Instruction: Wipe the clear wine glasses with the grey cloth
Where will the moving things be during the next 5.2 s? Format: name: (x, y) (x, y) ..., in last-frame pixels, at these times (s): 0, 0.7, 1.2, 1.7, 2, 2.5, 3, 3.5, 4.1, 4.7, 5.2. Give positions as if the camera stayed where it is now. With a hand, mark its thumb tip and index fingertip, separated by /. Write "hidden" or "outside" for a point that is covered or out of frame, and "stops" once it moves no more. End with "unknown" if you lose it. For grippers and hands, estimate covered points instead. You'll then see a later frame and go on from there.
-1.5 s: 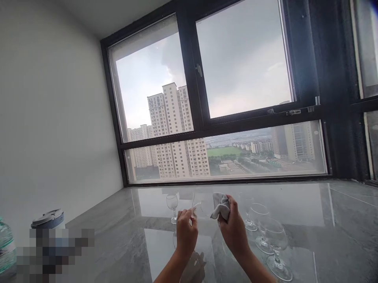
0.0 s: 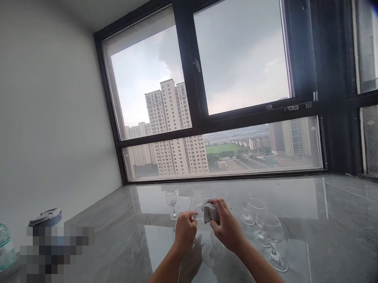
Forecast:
grey cloth: (210, 212) (215, 207) (213, 210) (212, 212) (214, 215) (214, 212) (213, 213) (213, 215) (211, 214) (213, 206) (221, 198)
left hand: (193, 220)/(199, 215) (196, 221)/(202, 216) (195, 222)/(201, 217) (193, 222)/(200, 217) (193, 223)/(201, 217) (190, 218)/(198, 212) (191, 219)/(199, 214) (190, 219)/(198, 214) (188, 216)/(195, 208) (193, 222)/(198, 221) unknown
right hand: (215, 220)/(210, 205) (217, 209)/(221, 193) (217, 215)/(213, 196) (214, 217)/(210, 200) (215, 210)/(211, 200) (212, 210)/(215, 199) (212, 213)/(215, 198) (214, 205)/(214, 199) (210, 213)/(214, 200) (215, 208)/(219, 194) (221, 201)/(233, 189)

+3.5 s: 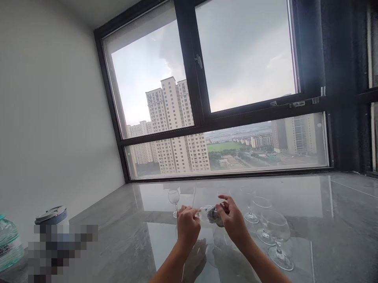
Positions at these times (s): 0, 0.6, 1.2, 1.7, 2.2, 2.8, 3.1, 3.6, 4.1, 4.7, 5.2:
grey cloth: (217, 213) (214, 212) (216, 204) (225, 196) (214, 203) (208, 209) (209, 208) (213, 211) (215, 209) (210, 213) (213, 213)
clear wine glass: (174, 200) (174, 200) (174, 200) (174, 200) (174, 200) (174, 200) (174, 199) (203, 217) (196, 226) (201, 238) (206, 241)
right hand: (218, 203)/(218, 198) (214, 211)/(218, 199) (219, 206)/(223, 192) (226, 199)/(238, 188) (218, 211)/(222, 197) (213, 214)/(215, 201) (212, 214)/(214, 201) (216, 212)/(216, 198) (220, 213)/(221, 196) (212, 209)/(213, 197) (212, 213)/(213, 198)

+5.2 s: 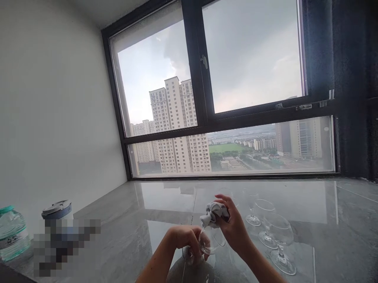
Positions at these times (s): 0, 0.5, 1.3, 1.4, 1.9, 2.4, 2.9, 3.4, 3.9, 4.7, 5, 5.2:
grey cloth: (215, 214) (207, 212) (202, 217) (202, 217) (198, 219) (199, 219) (207, 212) (200, 237) (200, 242) (206, 216) (220, 198) (220, 198)
clear wine glass: hidden hidden (235, 215) (235, 215) (235, 215) (235, 215) (235, 215) (235, 215) (235, 215) (235, 215) (218, 212) (206, 209)
clear wine glass: (208, 241) (203, 237) hidden hidden hidden hidden (182, 200) (177, 198) (177, 197) (172, 194) stops
left hand: (203, 259)/(206, 258) (211, 249)/(207, 243) unknown
right hand: (214, 213)/(216, 198) (213, 213)/(215, 200) (217, 230)/(209, 210) (217, 231)/(209, 210) (215, 236)/(206, 211) (214, 230)/(207, 210) (214, 216)/(215, 202) (207, 235)/(201, 221) (210, 238)/(203, 230) (212, 222)/(209, 206) (225, 205)/(232, 195) (226, 203)/(233, 193)

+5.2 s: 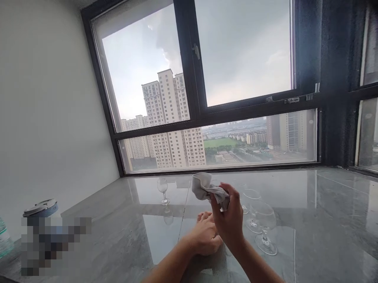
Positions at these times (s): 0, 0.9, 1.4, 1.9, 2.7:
grey cloth: (209, 189) (210, 190) (213, 189) (219, 189) (214, 192)
clear wine glass: (194, 201) (161, 196) stops
clear wine glass: (217, 193) (217, 193) (217, 193) (217, 193) (204, 203)
right hand: (214, 194)/(221, 184) (215, 193)/(222, 185) (219, 191)/(226, 184) (225, 186)/(230, 181) (220, 191)/(225, 185)

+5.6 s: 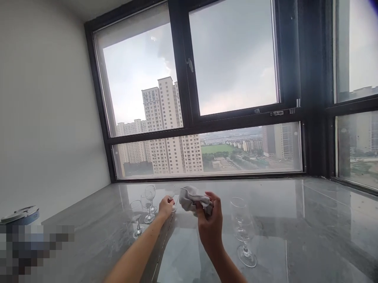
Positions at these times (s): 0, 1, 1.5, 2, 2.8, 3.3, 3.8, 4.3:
grey cloth: (194, 201) (193, 203) (193, 202) (194, 200) (194, 201) (193, 202) (185, 205) (202, 199)
clear wine glass: (171, 197) (160, 194) stops
clear wine glass: (240, 215) (240, 215) (240, 215) (201, 211) (161, 206) stops
clear wine glass: (245, 235) (245, 235) (245, 235) (245, 235) (245, 235) (245, 234) (176, 221) (185, 206)
left hand: (175, 198)/(174, 200) (165, 200)/(164, 201) unknown
right hand: (200, 201)/(205, 194) (198, 203)/(203, 195) (199, 203)/(204, 194) (201, 202)/(205, 194) (200, 201)/(204, 194) (200, 202)/(205, 194) (191, 209)/(196, 198) (207, 199)/(213, 193)

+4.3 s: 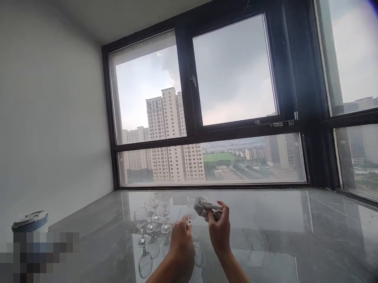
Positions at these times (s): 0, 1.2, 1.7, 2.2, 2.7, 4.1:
grey cloth: (206, 208) (209, 211) (214, 212) (218, 213) (219, 212) (207, 215)
clear wine glass: (189, 215) (198, 216) (201, 218) stops
left hand: (186, 227)/(189, 224) (195, 229)/(196, 235) (195, 233)/(197, 239) (195, 236)/(198, 240) (194, 234)/(194, 240) (194, 232)/(198, 238)
right hand: (211, 208)/(216, 202) (214, 207)/(223, 203) (217, 210)/(223, 201) (225, 205)/(227, 203) (226, 206)/(225, 206) (209, 210)/(214, 201)

